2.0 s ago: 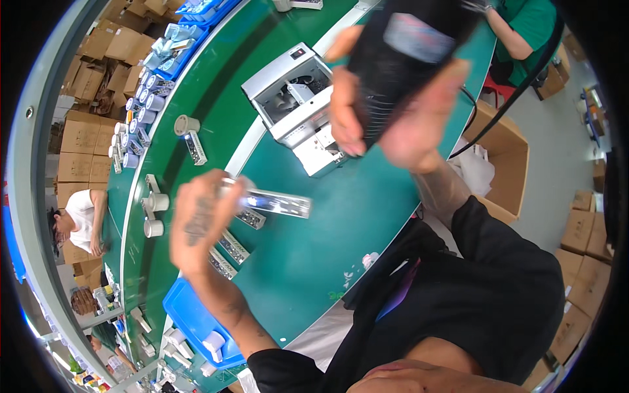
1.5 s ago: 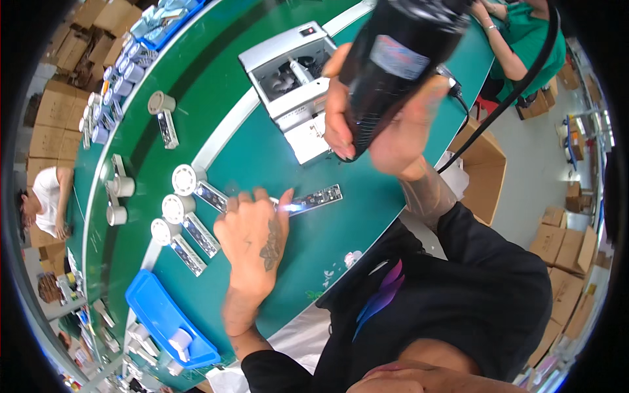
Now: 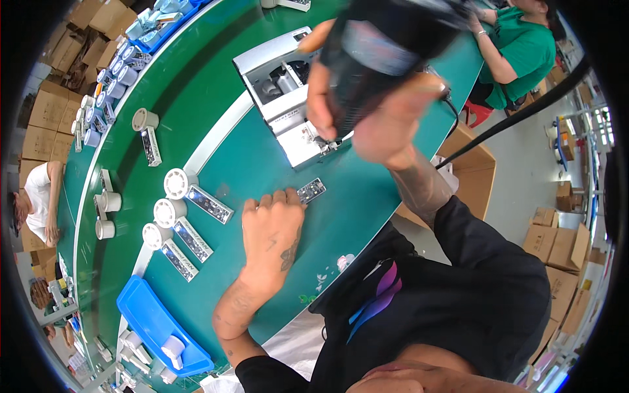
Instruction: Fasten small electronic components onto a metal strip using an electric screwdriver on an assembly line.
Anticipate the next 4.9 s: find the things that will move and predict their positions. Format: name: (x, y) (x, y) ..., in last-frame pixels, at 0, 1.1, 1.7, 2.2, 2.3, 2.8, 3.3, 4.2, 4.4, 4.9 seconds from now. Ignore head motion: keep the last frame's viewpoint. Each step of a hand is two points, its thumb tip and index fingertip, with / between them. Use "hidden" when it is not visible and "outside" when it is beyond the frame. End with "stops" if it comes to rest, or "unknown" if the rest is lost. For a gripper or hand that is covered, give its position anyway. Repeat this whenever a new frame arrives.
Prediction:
black electric screwdriver: (374, 64) (343, 108) (351, 105) (392, 175) (386, 175) (338, 66) (263, 121) (410, 71) (324, 62) (357, 63)
white handheld fan body: (300, 196) (302, 195) (303, 194) (305, 192) (305, 193) (299, 199) (288, 211) (303, 201) stops
left hand: (298, 210)/(287, 209) (297, 210)/(290, 207) (290, 213)/(291, 210) (289, 212)/(290, 210) (291, 211)/(291, 210) (304, 221)/(283, 187) (290, 237)/(268, 207) (283, 237)/(271, 202) stops
right hand: (468, 105)/(302, 44) (403, 109)/(291, 124) (416, 107)/(302, 119) (355, 203)/(329, 191) (382, 200)/(330, 182) (440, 69)/(299, 45) (327, 132)/(225, 137) (481, 66)/(338, 45) (410, 84)/(281, 61) (457, 73)/(300, 46)

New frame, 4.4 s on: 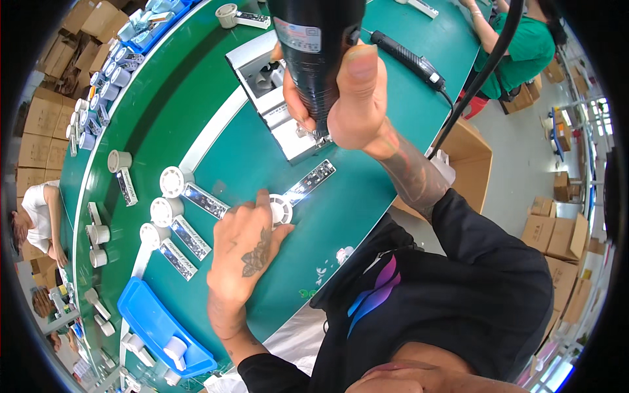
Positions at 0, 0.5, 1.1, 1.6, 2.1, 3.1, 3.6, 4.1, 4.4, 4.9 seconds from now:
black electric screwdriver: (314, 49) (347, 49) (277, 125) (314, 117) (311, 142) (378, 81) (389, 63) (399, 37) (333, 46) (359, 85)
white handheld fan body: (299, 192) (298, 191) (282, 212) (281, 209) (282, 211) (109, 128) (116, 159) stops
white handheld fan body: (122, 176) (122, 176) (122, 176) (122, 176) (122, 176) (105, 212) (103, 217) (285, 195) (297, 193) (290, 188)
left hand: (283, 230)/(268, 193) (282, 231)/(263, 194) (282, 233)/(267, 198) (281, 233)/(267, 196) (283, 231)/(268, 204) (126, 141)/(120, 155) (93, 209)/(84, 201) (251, 187)/(231, 179) (269, 196)/(253, 209) (306, 207)/(297, 194)
right hand: (399, 63)/(272, 53) (446, 53)/(290, 37) (338, 126)/(233, 142) (384, 122)/(249, 140) (371, 153)/(259, 169) (427, 58)/(354, 67) (438, 53)/(365, 37) (504, 68)/(333, 16) (403, 47)/(288, 50) (423, 93)/(303, 96)

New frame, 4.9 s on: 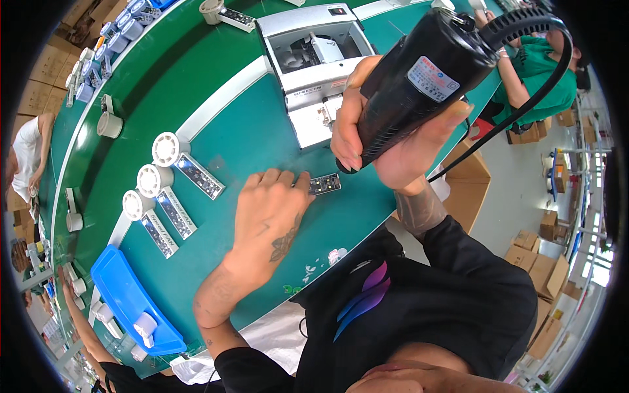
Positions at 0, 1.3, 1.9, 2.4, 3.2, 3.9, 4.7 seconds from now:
black electric screwdriver: (418, 88) (433, 106) (436, 123) (410, 53) (439, 151) (393, 48) (329, 99)
white handheld fan body: (316, 185) (316, 181) (322, 185) (329, 182) (321, 186) (324, 188) (301, 201)
left hand: (308, 199)/(301, 184) (308, 198)/(301, 192) (305, 197)/(299, 193) (308, 198)/(299, 184) (294, 203)/(297, 191) (302, 205)/(290, 167) (290, 221)/(273, 191)
right hand: (487, 120)/(344, 82) (498, 141)/(360, 94) (499, 170)/(370, 114) (527, 120)/(356, 28) (479, 198)/(354, 140) (489, 43)/(348, 13) (392, 142)/(250, 87)

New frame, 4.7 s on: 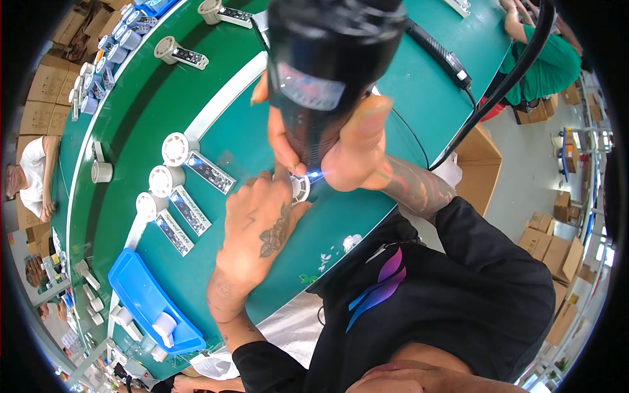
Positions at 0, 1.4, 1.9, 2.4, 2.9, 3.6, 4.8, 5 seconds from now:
black electric screwdriver: (322, 79) (304, 85) (437, 39) (395, 66) (356, 94) (363, 156) (391, 49) (462, 49)
white handheld fan body: (307, 181) (306, 179) (336, 164) (313, 173) (297, 188) (262, 186) (109, 93) (109, 93)
white handheld fan body: (180, 54) (180, 54) (180, 54) (180, 54) (180, 54) (180, 54) (130, 107) (155, 128)
left hand: (302, 209)/(283, 181) (303, 211)/(284, 184) (304, 207)/(284, 163) (302, 206)/(283, 167) (304, 210)/(286, 190) (304, 207)/(289, 197) (124, 113)/(124, 86) (146, 141)/(141, 101)
right hand: (385, 110)/(249, 77) (357, 120)/(254, 102) (523, 66)/(375, 13) (486, 84)/(299, 66) (450, 121)/(278, 103) (304, 207)/(295, 185) (431, 23)/(379, 10) (509, 55)/(446, 15)

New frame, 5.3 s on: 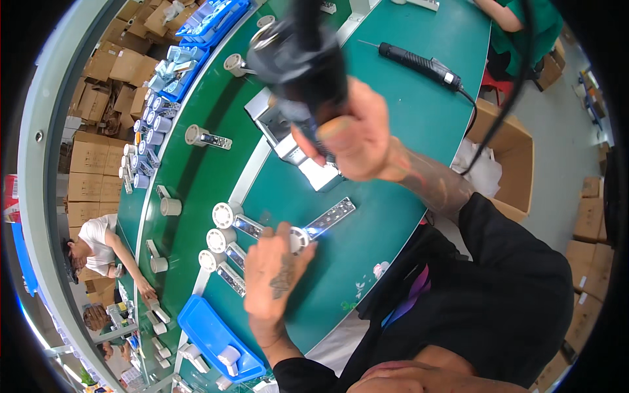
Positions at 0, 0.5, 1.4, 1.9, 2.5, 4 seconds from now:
black electric screwdriver: (307, 84) (306, 122) (398, 112) (314, 116) (352, 152) (362, 148)
left hand: (308, 248)/(287, 232) (320, 243)/(296, 233) stops
right hand: (321, 135)/(290, 98) (330, 128)/(283, 126) (452, 129)/(323, 116) (352, 139)/(288, 125) (384, 165)/(318, 158) (398, 175)/(323, 156)

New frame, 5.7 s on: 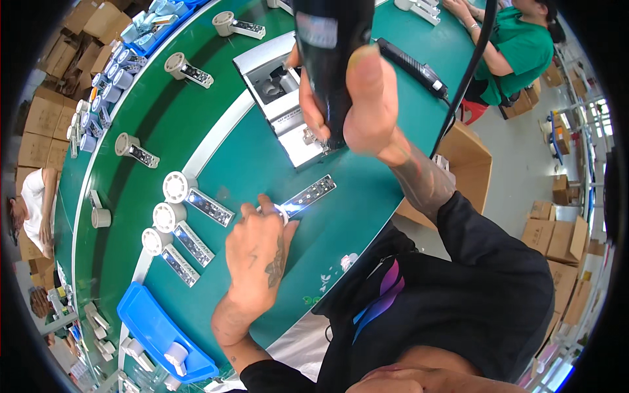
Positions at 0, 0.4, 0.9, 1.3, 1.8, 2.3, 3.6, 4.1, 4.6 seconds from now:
black electric screwdriver: (329, 59) (259, 115) (230, 141) (291, 124) (319, 65) (286, 122) (372, 79) (377, 77) (381, 74)
white handheld fan body: (302, 201) (288, 208) (283, 215) (288, 214) (304, 200) (285, 216) (100, 197) (106, 204) (106, 204)
white handheld fan body: (136, 150) (136, 150) (136, 150) (136, 150) (136, 150) (136, 150) (136, 150) (115, 165) (158, 251)
left hand: (289, 226)/(263, 205) (289, 225)/(270, 215) (286, 230)/(269, 215) (280, 238)/(267, 205) (285, 236)/(267, 196) (286, 231)/(272, 208) (102, 192)/(99, 208) (114, 169)/(106, 172) (142, 257)/(127, 253)
right hand: (390, 55)/(291, 58) (324, 136)/(220, 129) (271, 175)/(221, 161) (344, 149)/(264, 141) (372, 71)/(296, 76) (358, 133)/(239, 144) (406, 44)/(352, 49) (407, 45)/(358, 50) (405, 39)/(355, 36)

